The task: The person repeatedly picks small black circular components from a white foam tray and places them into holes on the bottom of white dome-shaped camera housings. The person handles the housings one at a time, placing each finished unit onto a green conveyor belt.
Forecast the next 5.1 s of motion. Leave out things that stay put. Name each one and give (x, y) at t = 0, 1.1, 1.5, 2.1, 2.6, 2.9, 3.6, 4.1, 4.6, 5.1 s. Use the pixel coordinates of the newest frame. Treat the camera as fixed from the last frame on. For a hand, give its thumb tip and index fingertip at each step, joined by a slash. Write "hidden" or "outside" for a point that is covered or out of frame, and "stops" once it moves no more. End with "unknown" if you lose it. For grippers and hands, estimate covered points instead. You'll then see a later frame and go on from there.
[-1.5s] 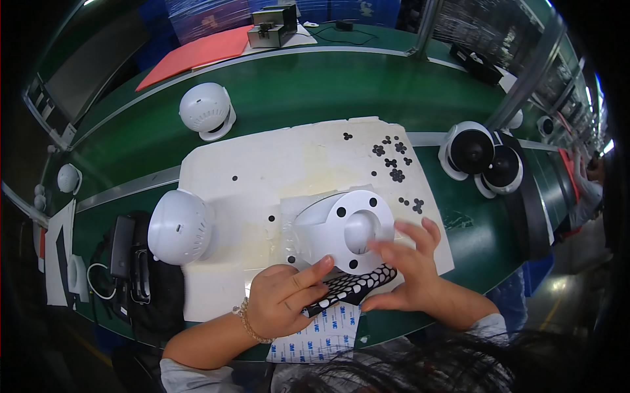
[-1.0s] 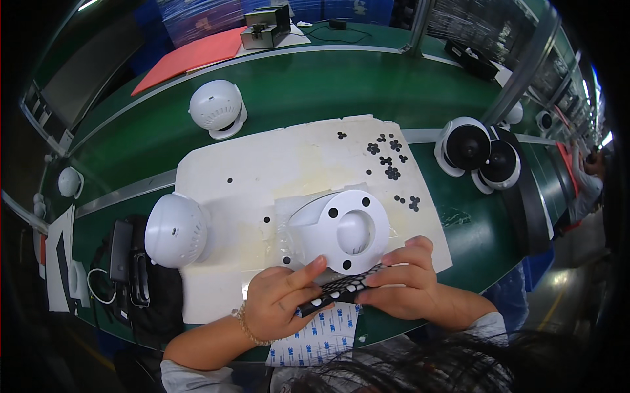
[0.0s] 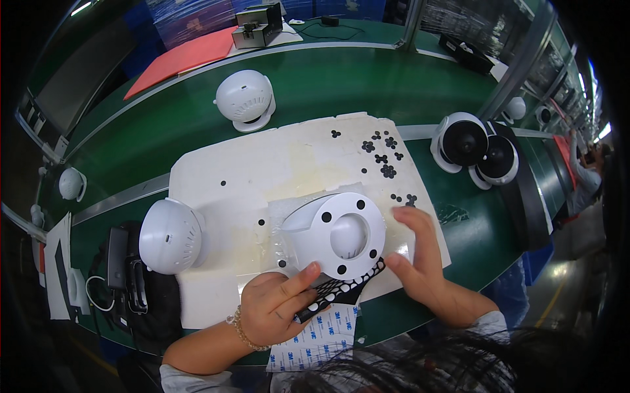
white dome camera housing: (333, 234) (510, 111) stops
white dome camera housing: (245, 99) (285, 84) (324, 183) (328, 243) (328, 243) (328, 243) (333, 244) (332, 243) (322, 244) (316, 248)
black adhesive pad sheet: (341, 290) (342, 297) (354, 301) (333, 302) (321, 307) (314, 315) (350, 300) (350, 299) (344, 302) (341, 302)
left hand: (312, 306)/(310, 294) (319, 315)/(325, 292) (315, 324)/(333, 305) (315, 313)/(317, 299) (315, 309)/(319, 298) (311, 316)/(321, 299) (314, 314)/(327, 306) (316, 312)/(325, 304) (319, 309)/(327, 302) (325, 304)/(327, 303)
right hand: (382, 256)/(388, 223) (285, 123)/(289, 110) (370, 145)/(360, 145) (363, 294)/(371, 280) (343, 317)/(334, 310) (332, 335)/(314, 334) (371, 220)/(376, 155) (372, 219)/(374, 164) (352, 235)/(344, 197) (338, 247)/(327, 217)

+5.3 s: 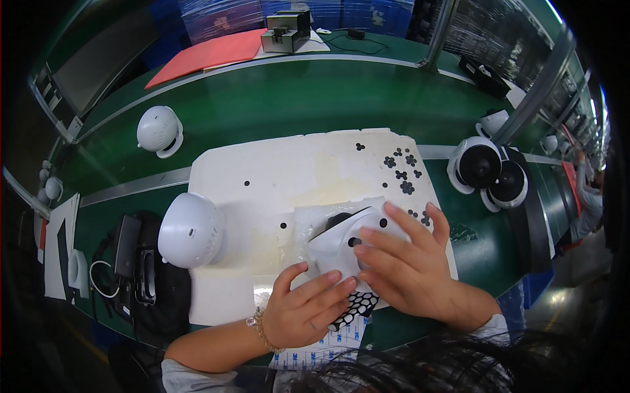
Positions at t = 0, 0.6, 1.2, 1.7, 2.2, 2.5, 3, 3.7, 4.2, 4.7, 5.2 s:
white dome camera housing: (346, 248) (356, 246) (360, 246) (362, 245) (361, 245) (361, 245) (362, 245) (369, 226) (370, 221) (415, 105) (490, 115)
white dome camera housing: (159, 131) (159, 131) (159, 131) (159, 131) (159, 131) (159, 131) (159, 131) (159, 131) (159, 131) (159, 131) (319, 118)
black adhesive pad sheet: (354, 307) (358, 302) (362, 299) (362, 298) (364, 299) (363, 299) (363, 300) (365, 305) (365, 308) (375, 315) (372, 322)
left hand: (331, 308)/(342, 302) (337, 314)/(334, 304) (340, 315)/(338, 304) (345, 312)/(334, 305) (340, 313)/(333, 304) (337, 314)/(334, 304) (339, 314)/(334, 305) (335, 315)/(340, 305) (330, 319)/(338, 309) (340, 330)/(365, 317) (343, 338)/(372, 325)
right hand: (372, 269)/(366, 257) (375, 284)/(374, 280) (370, 314)/(370, 300) (372, 311)/(379, 300) (409, 262)/(409, 256) (403, 265)/(401, 260) (399, 266)/(400, 259) (452, 150)/(444, 145) (408, 201)/(393, 190) (386, 135)/(389, 132) (337, 110)/(340, 102)

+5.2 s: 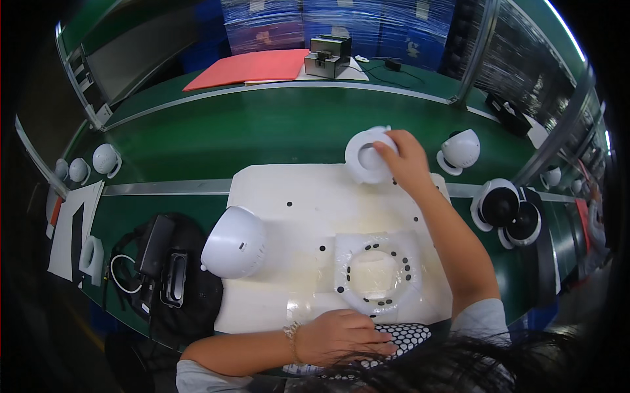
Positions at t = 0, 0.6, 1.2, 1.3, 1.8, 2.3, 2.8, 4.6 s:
white dome camera housing: (372, 155) (391, 268) (391, 268) (391, 268) (391, 268) (390, 270) (390, 277) (395, 274)
black adhesive pad sheet: (394, 342) (375, 315) (376, 318) (373, 313) (379, 323) (383, 319) (384, 327) (379, 329)
left hand: (365, 355)/(394, 344) (360, 324)/(363, 310) (353, 324)/(360, 311) (353, 323)/(360, 311) (360, 331)/(373, 316) (351, 330)/(369, 318) (353, 334)/(371, 322) (359, 329)/(373, 319)
right hand: (380, 145)/(382, 137) (430, 311)/(448, 271) (421, 321)/(427, 318) (428, 319)/(436, 312) (409, 334)/(425, 331) (434, 272)/(458, 240) (426, 258)/(439, 220) (418, 301)/(418, 294)

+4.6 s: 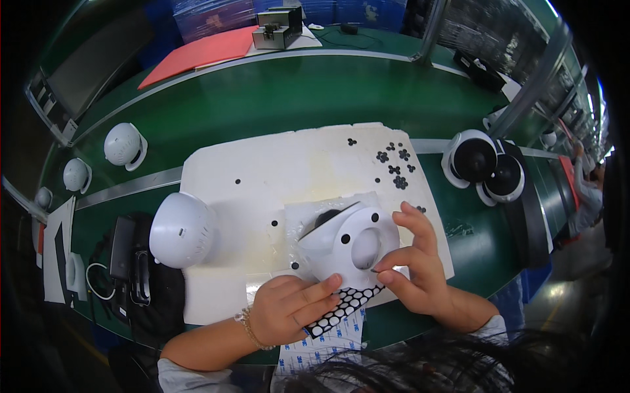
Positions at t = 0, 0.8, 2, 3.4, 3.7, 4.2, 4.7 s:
white dome camera housing: (348, 246) (349, 246) (353, 244) (388, 97) (393, 100) stops
white dome camera housing: (125, 145) (125, 145) (125, 145) (125, 145) (125, 145) (254, 116) (345, 246)
black adhesive pad sheet: (343, 308) (346, 307) (349, 302) (362, 310) (360, 312) (354, 309) (343, 300)
left hand: (322, 309)/(334, 298) (321, 311)/(329, 299) (317, 309)/(328, 298) (332, 319)/(346, 309) (336, 320)/(343, 309) (319, 320)/(349, 307) (321, 315)/(335, 293)
right hand: (381, 275)/(379, 267) (370, 306)/(373, 276) (400, 265)/(400, 258) (379, 131)/(379, 124) (265, 156)/(265, 146) (285, 112)/(291, 104) (384, 222)/(375, 218)

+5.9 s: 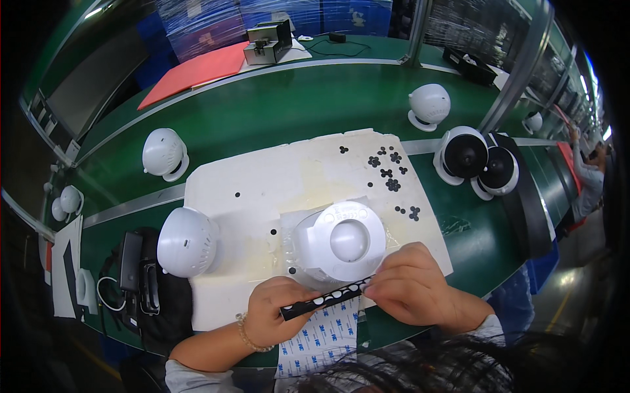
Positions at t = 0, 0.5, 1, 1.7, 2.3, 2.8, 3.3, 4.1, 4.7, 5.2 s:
white dome camera housing: (340, 243) (340, 243) (342, 250) (338, 244) (324, 246) (332, 248) (330, 248) (339, 246) stops
black adhesive pad sheet: (328, 298) (320, 305) (344, 303) (344, 303) (342, 304) (340, 303) (337, 303) (338, 302) (344, 299) (344, 299)
right hand: (374, 298)/(367, 292) (358, 324)/(345, 296) (383, 223)/(392, 160) (379, 231)/(379, 189) (350, 237)/(341, 185) (363, 265)/(358, 249) (358, 281)/(355, 277) (353, 305)/(351, 303) (384, 267)/(383, 263) (392, 268)/(399, 238)

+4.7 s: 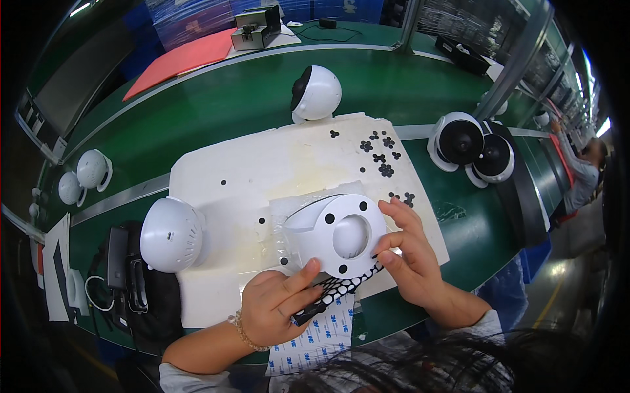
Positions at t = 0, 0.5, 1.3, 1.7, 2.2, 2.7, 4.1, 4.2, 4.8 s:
white dome camera housing: (335, 236) (335, 235) (264, 76) (309, 80) stops
white dome camera housing: (316, 94) (316, 94) (316, 94) (377, 88) (361, 118) (329, 252) (324, 234) stops
black adhesive pad sheet: (337, 291) (337, 291) (344, 293) (345, 293) (347, 293) (346, 295) (326, 301) (321, 307) (329, 301)
left hand: (299, 305)/(313, 291) (299, 306)/(313, 289) (312, 306)/(324, 293) (318, 314)/(321, 297) (322, 320)/(326, 295) (315, 312)/(320, 297) (312, 310)/(315, 299) stops
right hand: (378, 257)/(378, 252) (387, 258)/(394, 226) (290, 116)/(285, 105) (346, 117)/(360, 108) (392, 103)/(384, 95) (355, 204)/(338, 196) (333, 310)/(327, 294) (332, 313)/(326, 302) (326, 315)/(309, 303)

